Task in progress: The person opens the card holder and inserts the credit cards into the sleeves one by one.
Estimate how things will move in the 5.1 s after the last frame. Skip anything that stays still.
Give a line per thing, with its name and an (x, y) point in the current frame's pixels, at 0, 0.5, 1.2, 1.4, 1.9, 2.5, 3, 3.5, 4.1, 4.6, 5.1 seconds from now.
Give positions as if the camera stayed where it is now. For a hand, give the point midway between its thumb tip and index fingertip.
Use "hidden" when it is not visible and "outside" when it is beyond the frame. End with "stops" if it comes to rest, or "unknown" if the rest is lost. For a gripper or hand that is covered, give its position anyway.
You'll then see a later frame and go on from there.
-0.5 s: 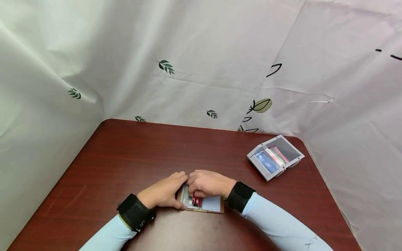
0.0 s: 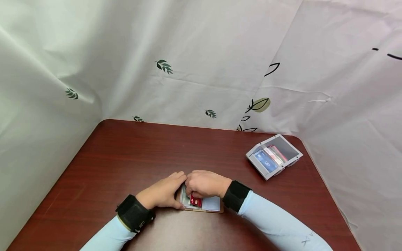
red VIP card: (197, 199) (201, 199) (209, 200) (211, 199) (210, 198) (210, 194) (210, 194) (210, 194) (210, 194) (211, 196) (204, 193)
blue VIP card: (266, 161) (266, 161) (266, 161) (266, 161) (266, 161) (265, 160) (265, 160) (273, 154) (250, 164) (232, 176) (229, 177)
left hand: (187, 200) (187, 199) (186, 199) (187, 199) (186, 199) (187, 199) (187, 199) (186, 198) (203, 196) (217, 196) (213, 197)
right hand: (194, 197) (199, 198) (204, 196) (204, 197) (202, 193) (253, 150) (269, 158) (278, 151) (253, 164) (235, 174) (232, 173)

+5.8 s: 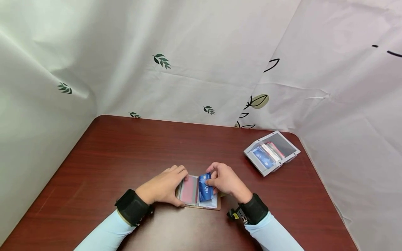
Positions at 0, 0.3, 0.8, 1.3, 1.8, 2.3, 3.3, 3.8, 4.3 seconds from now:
brown leather card holder: (199, 192) (199, 192) (199, 193) (198, 193) (199, 193) (199, 192) (210, 192) stops
blue VIP card: (206, 187) (204, 188) (195, 190) (190, 190) (189, 191) (190, 190) hidden hidden hidden
left hand: (187, 196) (187, 195) (188, 193) (189, 191) (184, 191) (185, 188) (215, 192) (205, 193) (207, 193)
right hand: (207, 180) (205, 182) (197, 183) (197, 182) (227, 194) (230, 193) (229, 194) (228, 191) (212, 190)

